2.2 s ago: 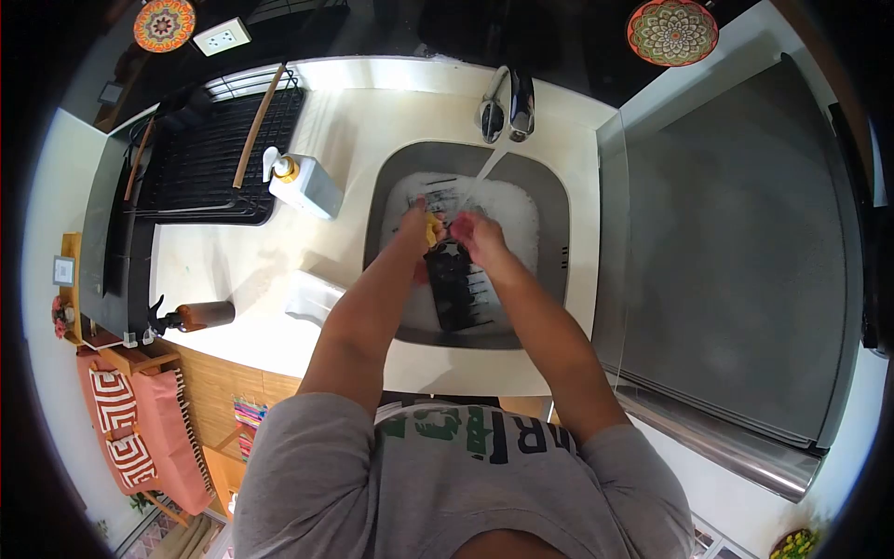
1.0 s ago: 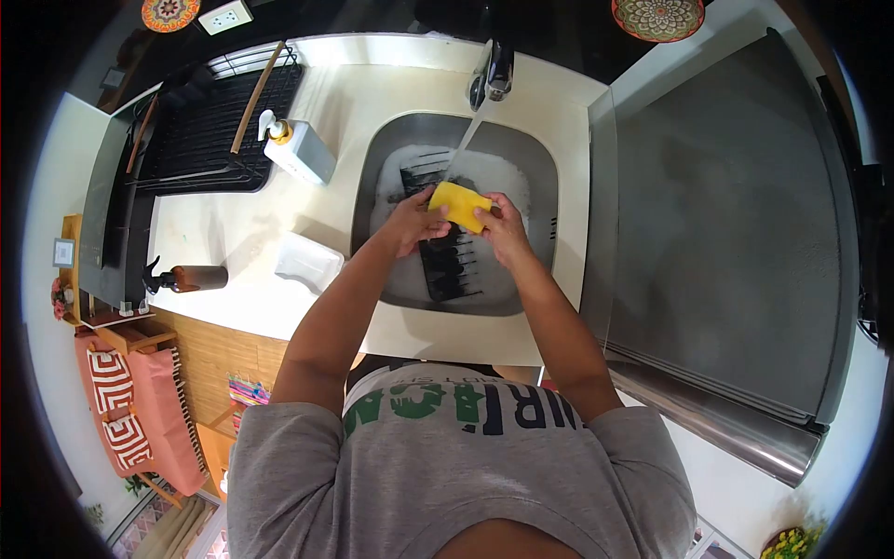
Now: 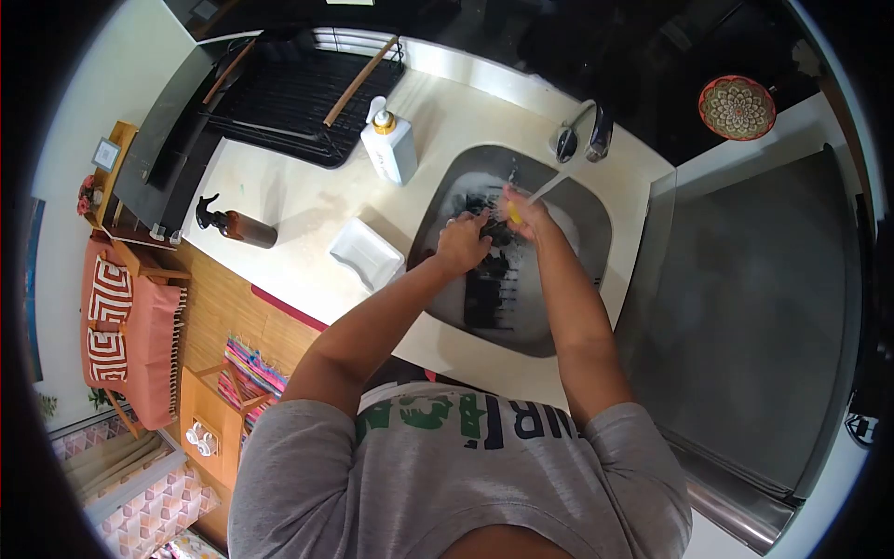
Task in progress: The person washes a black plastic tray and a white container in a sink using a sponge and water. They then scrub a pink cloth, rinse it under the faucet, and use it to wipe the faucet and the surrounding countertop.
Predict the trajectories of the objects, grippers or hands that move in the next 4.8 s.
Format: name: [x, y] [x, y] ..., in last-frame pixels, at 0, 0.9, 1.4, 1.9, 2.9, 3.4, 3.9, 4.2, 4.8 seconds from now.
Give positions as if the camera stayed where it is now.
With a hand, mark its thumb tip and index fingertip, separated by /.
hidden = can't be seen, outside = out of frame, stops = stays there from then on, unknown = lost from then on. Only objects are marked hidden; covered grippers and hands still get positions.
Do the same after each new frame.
yellow sponge: [514, 212] [508, 238] [504, 254] [371, 255] [361, 240] stops
black plastic tray: [487, 266] [487, 266] [487, 266] [487, 266] [494, 264] [510, 226] [530, 219] [557, 200] [532, 195]
left hand: [489, 237]/[486, 209] [491, 251]/[483, 225] [496, 242]/[493, 218] [352, 241]/[354, 221] [494, 208]/[480, 194] [525, 197]/[531, 187] [553, 193]/[551, 186] [536, 220]/[535, 211] [518, 207]/[518, 198]
right hand: [504, 188]/[498, 194] [519, 240]/[512, 254] [514, 260]/[506, 248] [517, 197]/[507, 204] [513, 186]/[505, 189] [533, 188]/[539, 171] [566, 184]/[567, 176] [593, 184]/[597, 173] [555, 169]/[558, 157]

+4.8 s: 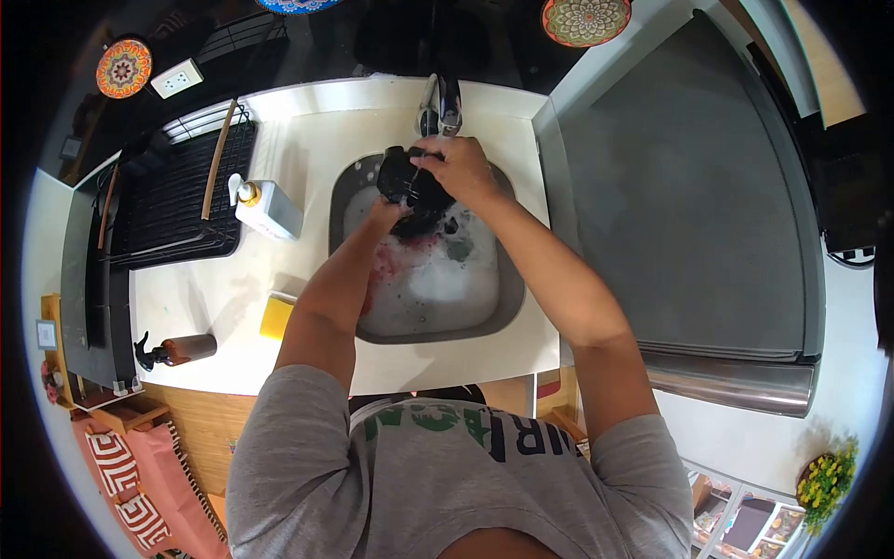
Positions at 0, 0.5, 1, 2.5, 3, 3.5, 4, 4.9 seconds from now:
black plastic tray: [415, 190] [425, 179] [437, 189] [426, 283] [435, 256] [435, 249] [430, 259] [387, 180]
left hand: [412, 203]/[409, 195] [425, 182]/[427, 163] [402, 199]/[409, 181] [437, 243]/[424, 217] [403, 285]/[419, 248] [396, 252]/[428, 234] [404, 254]/[430, 246] [302, 184]/[349, 138]
right hand: [420, 158]/[419, 145] [455, 167]/[450, 152] [489, 173]/[481, 154] [466, 272]/[451, 265] [457, 247]/[442, 232] [423, 183]/[412, 203] [435, 154]/[427, 161] [377, 257]/[382, 239]

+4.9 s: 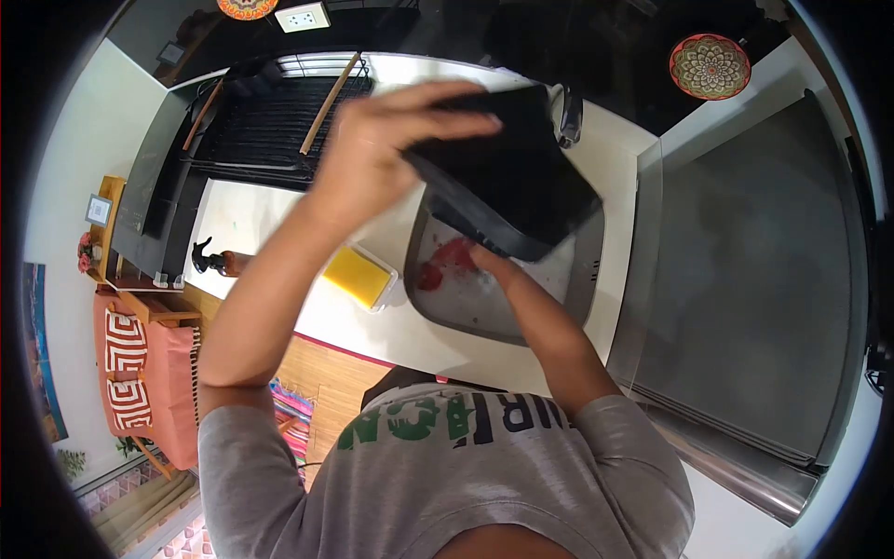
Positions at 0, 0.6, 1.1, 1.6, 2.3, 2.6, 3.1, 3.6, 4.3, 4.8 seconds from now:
black plastic tray: [500, 170] [249, 83] [262, 137] stops
pink cloth: [447, 261] [457, 267] [517, 244] [523, 256] [505, 233] [515, 220] [550, 222] [544, 229] [596, 225] [559, 238]
left hand: [425, 146]/[485, 119] [213, 102]/[220, 73] [494, 252]/[502, 220] [456, 251]/[452, 236] [492, 243]/[506, 249] [499, 243]/[506, 246] [504, 247]/[504, 245] [518, 275]/[518, 261] [508, 236]/[517, 234] [526, 261]/[530, 264]
right hand: [457, 242]/[467, 227] [478, 269]/[475, 262] [513, 221]/[512, 229] [559, 231]/[564, 227] [471, 249]/[482, 254] [478, 242]/[485, 246] [572, 241]/[557, 237] [497, 242]/[502, 247] [562, 228]/[555, 228] [505, 231]/[514, 243]

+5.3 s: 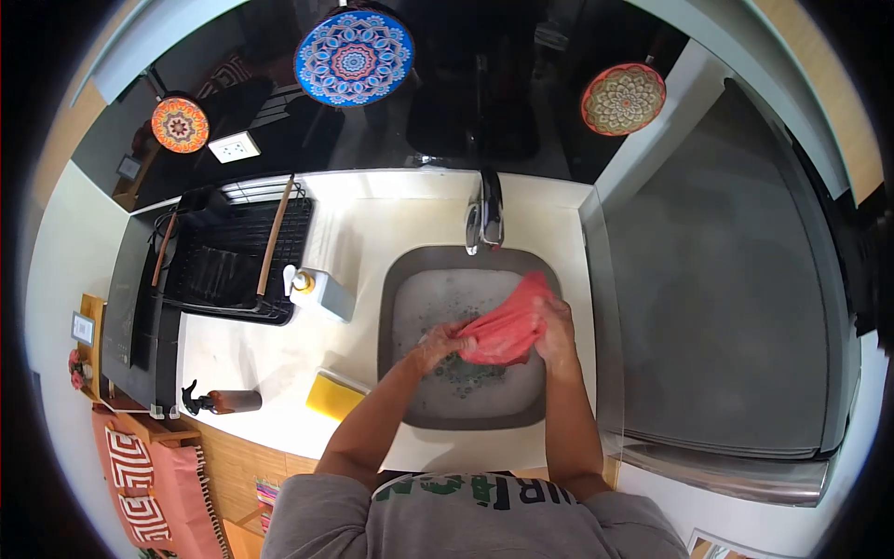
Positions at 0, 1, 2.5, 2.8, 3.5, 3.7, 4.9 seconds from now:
pink cloth: [506, 326] [473, 339] [457, 352] [452, 375] [446, 376] [433, 376] [426, 382]
left hand: [470, 336]/[472, 324] [466, 339]/[482, 337] [427, 322]/[450, 330] [451, 337]/[463, 340] [428, 358]/[418, 360] [421, 350]/[436, 350] [419, 366]/[423, 365]
right hand: [522, 300]/[515, 304] [495, 296]/[468, 314] [470, 347]/[469, 330] [447, 353]/[453, 343] [464, 361]/[476, 345] [410, 377]/[419, 372] [467, 341]/[467, 340]

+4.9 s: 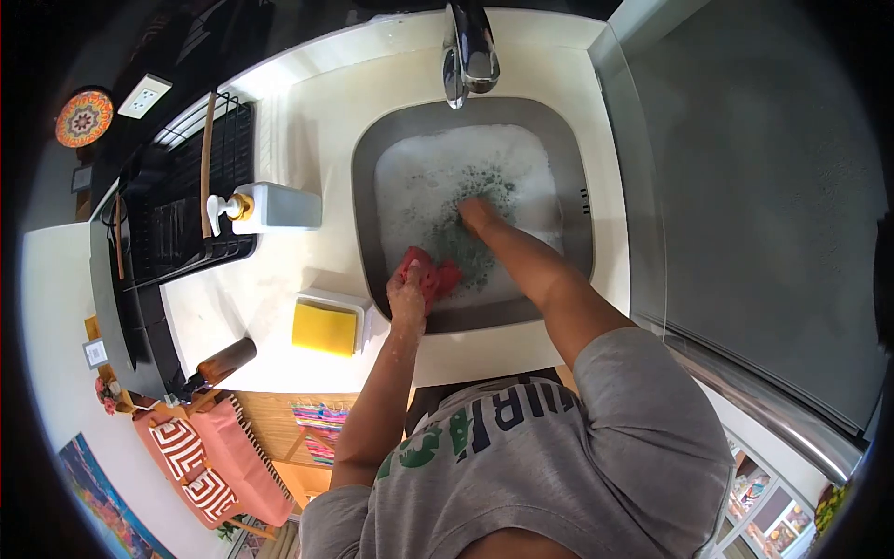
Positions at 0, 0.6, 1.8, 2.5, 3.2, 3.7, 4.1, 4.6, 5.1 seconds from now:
pink cloth: [426, 277] [435, 260] [446, 233] [456, 230] [447, 201] [460, 221] [457, 218] [477, 180] [457, 204]
left hand: [414, 259]/[420, 256] [423, 230]/[427, 213] [443, 209]/[463, 219] [444, 206]/[461, 209] [409, 184]/[444, 175] [455, 192]/[475, 193] [444, 188]/[464, 191] [461, 202]/[417, 158] [406, 186]/[424, 166]
right hand: [470, 213]/[469, 212] [468, 215]/[464, 207] [438, 212]/[446, 209] [430, 207]/[436, 209] [471, 193]/[443, 204] [440, 199]/[444, 195] [445, 187]/[453, 182] [486, 141]/[480, 146] [483, 167]/[459, 172]

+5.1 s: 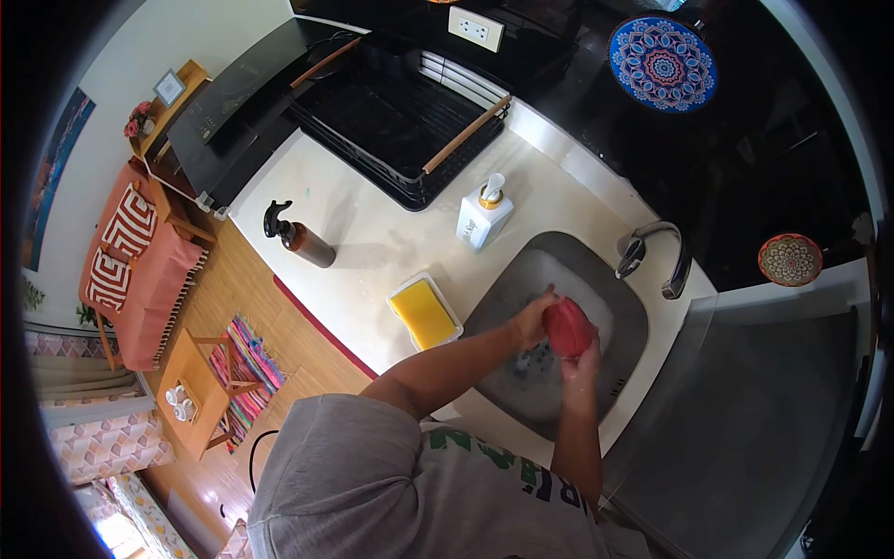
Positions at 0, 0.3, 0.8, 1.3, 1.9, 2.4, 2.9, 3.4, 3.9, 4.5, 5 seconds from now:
pink cloth: [567, 327] [570, 335] [569, 332] [567, 341] [543, 341] [525, 340] [588, 331] [604, 315] [598, 250] [647, 202] [549, 166]
left hand: [564, 293]/[570, 289] [579, 298]/[583, 298] [571, 305]/[581, 299] [591, 351]/[593, 360] [528, 356]/[523, 353] [560, 322]/[554, 323] [590, 331]/[582, 325] [631, 299]/[647, 286] [567, 307]/[582, 254] [534, 302]/[551, 257] [525, 313]/[543, 273]
right hand: [598, 320]/[580, 310] [597, 330]/[580, 317] [605, 324]/[597, 322] [530, 341]/[536, 341] [479, 341]/[475, 328] [519, 364]/[522, 351] [624, 315]/[624, 317] [627, 329]/[616, 329] [610, 241]/[624, 224] [634, 196]/[640, 192] [520, 167]/[534, 149]

